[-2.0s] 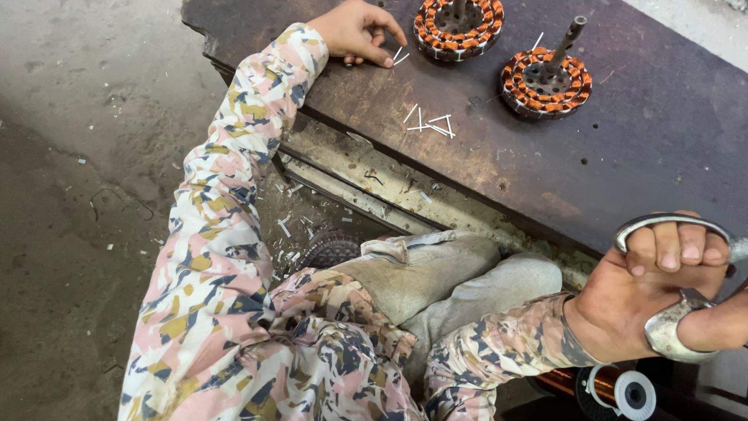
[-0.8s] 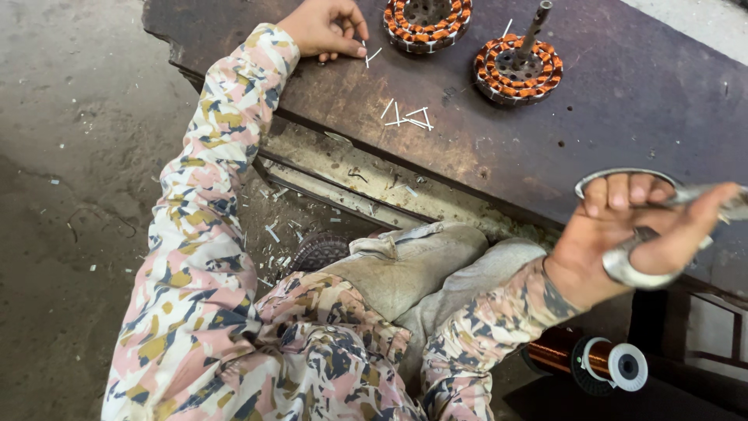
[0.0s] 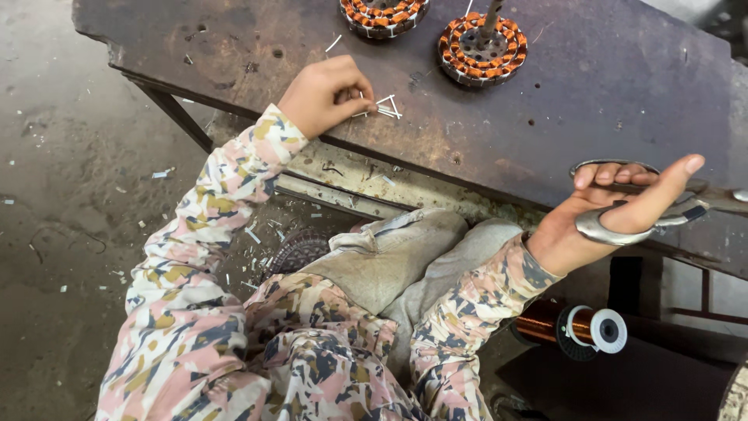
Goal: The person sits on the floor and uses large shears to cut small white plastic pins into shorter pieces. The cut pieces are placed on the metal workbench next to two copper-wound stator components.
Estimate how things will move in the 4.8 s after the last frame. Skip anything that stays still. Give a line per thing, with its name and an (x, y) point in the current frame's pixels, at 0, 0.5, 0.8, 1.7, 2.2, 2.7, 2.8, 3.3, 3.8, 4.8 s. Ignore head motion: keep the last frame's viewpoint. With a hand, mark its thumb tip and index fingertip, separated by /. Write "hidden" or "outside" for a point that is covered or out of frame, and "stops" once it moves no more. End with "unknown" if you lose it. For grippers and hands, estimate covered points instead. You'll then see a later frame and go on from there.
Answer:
large metal shears: (699, 199) (688, 174) (675, 164) (667, 168) (662, 165) (668, 173) (670, 174) (666, 173) (659, 170) (651, 168)
small white plastic pin: (334, 43) (334, 43) (340, 38) (354, 83) (352, 91) stops
left hand: (366, 106)/(359, 94) (333, 48)/(323, 44) (329, 37)/(325, 35) (355, 74)/(357, 69) (356, 79)/(359, 70) (345, 97)/(359, 75) (346, 99)/(361, 77) (347, 101)/(363, 81) (344, 103)/(363, 78) (347, 105)/(367, 85)
right hand: (697, 175)/(635, 186) (658, 151)/(632, 162) (638, 141)/(616, 161) (626, 148)/(635, 153) (623, 146)/(636, 151) (636, 151)/(658, 149) (637, 153)/(653, 153) (631, 151)/(660, 139) (629, 154)/(644, 153) (618, 152)/(636, 146)

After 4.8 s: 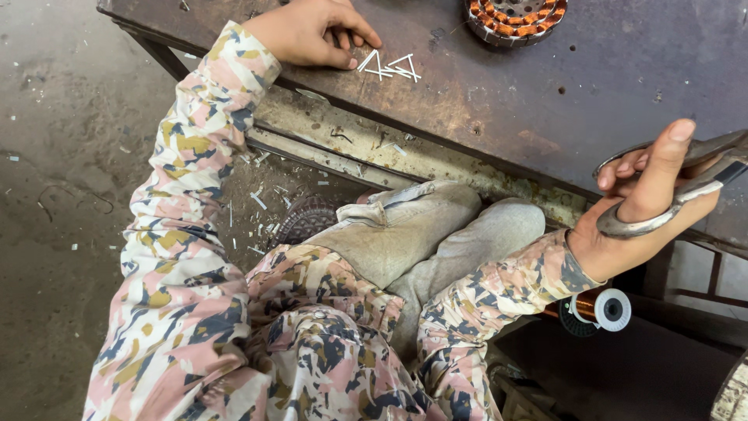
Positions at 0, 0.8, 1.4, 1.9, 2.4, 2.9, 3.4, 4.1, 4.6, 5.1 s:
large metal shears: (715, 159) (713, 161) (714, 161) (720, 158) (743, 147) outside (726, 171) (685, 141) (501, 164) (492, 176)
small white plastic pin: (366, 60) (366, 60) (366, 60) (365, 59) (361, 62) (369, 66) (347, 67) (516, 106) (594, 127) (590, 128)
left hand: (355, 69)/(378, 45) (354, 74)/(378, 45) (354, 73)/(378, 45) (356, 72)/(372, 44) (350, 65)/(356, 46) (350, 62)/(357, 49) (336, 68)/(333, 54) (466, 109)/(479, 96) (535, 131)/(541, 123) (523, 138)/(537, 133)
right hand: (679, 138)/(697, 131) (678, 140)/(677, 143) (680, 140)/(687, 137) (687, 137)/(694, 137) (692, 131)/(674, 157) (708, 143)/(682, 173) (706, 150)/(675, 179) (629, 145)/(592, 149) (443, 194)/(458, 203) (442, 186)/(469, 198)

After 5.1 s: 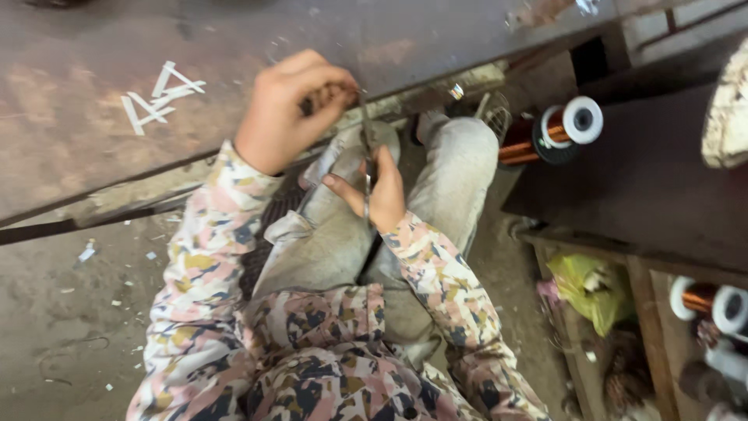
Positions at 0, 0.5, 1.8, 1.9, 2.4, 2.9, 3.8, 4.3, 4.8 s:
small white plastic pin: (354, 91) (360, 90) (351, 78) (350, 77) (346, 85) (345, 88) (341, 89) (340, 88) (346, 91)
left hand: (344, 98)/(350, 84) (348, 92)/(350, 83) (348, 80)/(341, 75) (345, 79)/(340, 73) (339, 81)/(335, 64) (338, 80)/(334, 65) (333, 76)/(329, 40) (336, 76)/(333, 42) (338, 76)/(335, 46)
right hand: (329, 181)/(365, 167) (349, 176)/(373, 183) (356, 171)/(380, 184) (349, 174)/(375, 181) (354, 175)/(379, 185) (357, 174)/(380, 181) (347, 172)/(374, 177) (343, 153)/(363, 161) (331, 160)/(357, 159)

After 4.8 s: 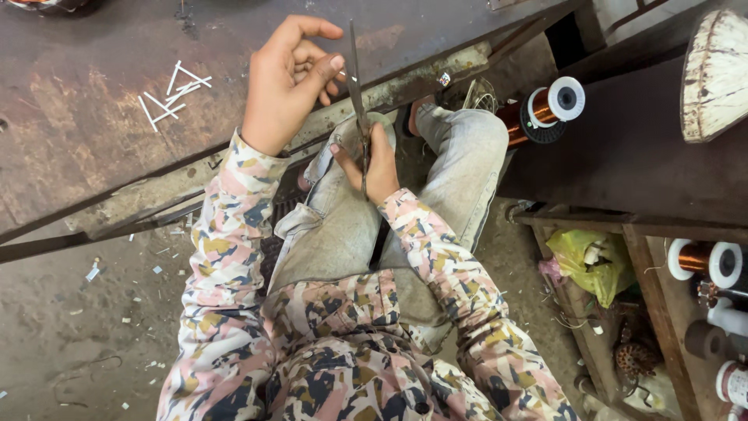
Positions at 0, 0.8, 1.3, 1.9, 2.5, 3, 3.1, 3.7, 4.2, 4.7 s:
large metal shears: (360, 113) (363, 111) (365, 109) (359, 109) (361, 111) (357, 112) (355, 107) (347, 105) (348, 111) (357, 112)
right hand: (336, 148)/(362, 144) (344, 137)/(363, 146) (344, 139)/(366, 146) (347, 140)/(363, 140) (347, 139)/(359, 145) (344, 139)/(364, 147) (339, 143)/(365, 142) (350, 141)/(364, 142) (328, 148)/(356, 126) (344, 139)/(365, 150)

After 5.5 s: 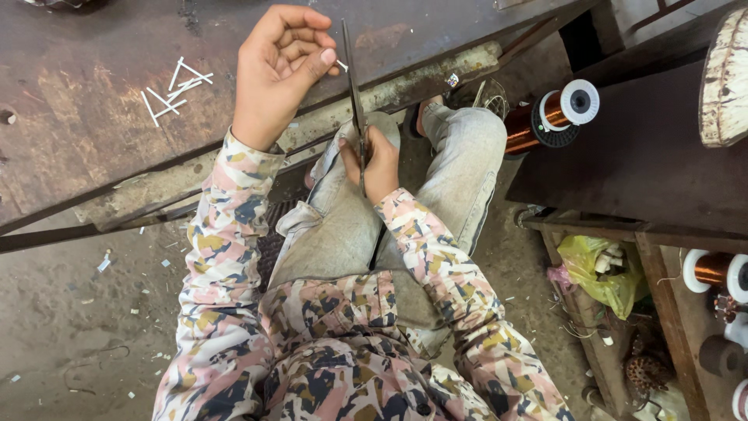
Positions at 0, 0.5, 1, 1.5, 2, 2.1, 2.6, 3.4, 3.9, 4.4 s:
small white plastic pin: (341, 66) (344, 64) (345, 67) (342, 63) (339, 62) (341, 63) (342, 69) (332, 60) (322, 55) (332, 63)
left hand: (331, 56)/(322, 23) (332, 58)/(324, 26) (334, 64)/(325, 30) (331, 59)/(323, 31) (330, 57)/(323, 38) (332, 57)/(324, 37) (331, 60)/(327, 42) (323, 49)/(318, 34) (315, 58)/(305, 30) (321, 67)/(309, 36)

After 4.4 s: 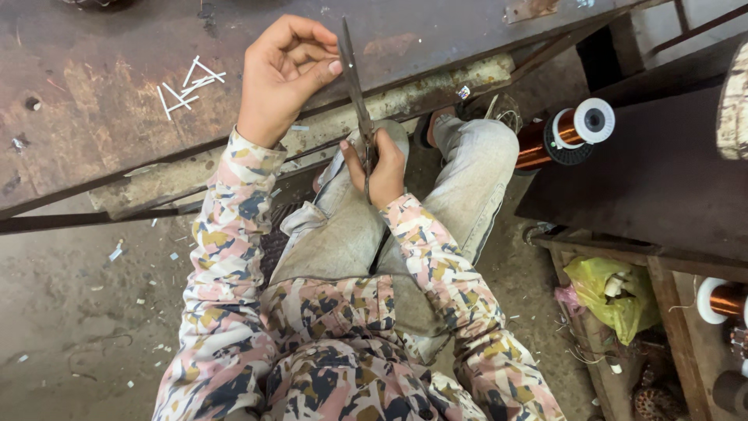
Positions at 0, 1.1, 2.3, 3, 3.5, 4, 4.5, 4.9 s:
large metal shears: (362, 115) (364, 104) (389, 103) (383, 116) (384, 106) (378, 106) (375, 95) (361, 108)
small white plastic pin: (347, 66) (344, 63) (358, 76) (355, 75) (339, 74) (335, 70) (325, 76) (328, 76)
left hand: (337, 69)/(326, 38) (337, 68)/(330, 36) (352, 86)/(345, 51) (351, 82)/(344, 52) (332, 80)/(310, 28) (330, 78)/(315, 36) (320, 82)/(302, 40) (322, 89)/(307, 46)
right hand: (344, 141)/(368, 151) (336, 141)/(360, 147) (362, 149)/(377, 158) (347, 154)/(378, 160) (369, 154)/(386, 161) (351, 153)/(375, 154) (356, 148)/(373, 151) (341, 165)/(363, 158)

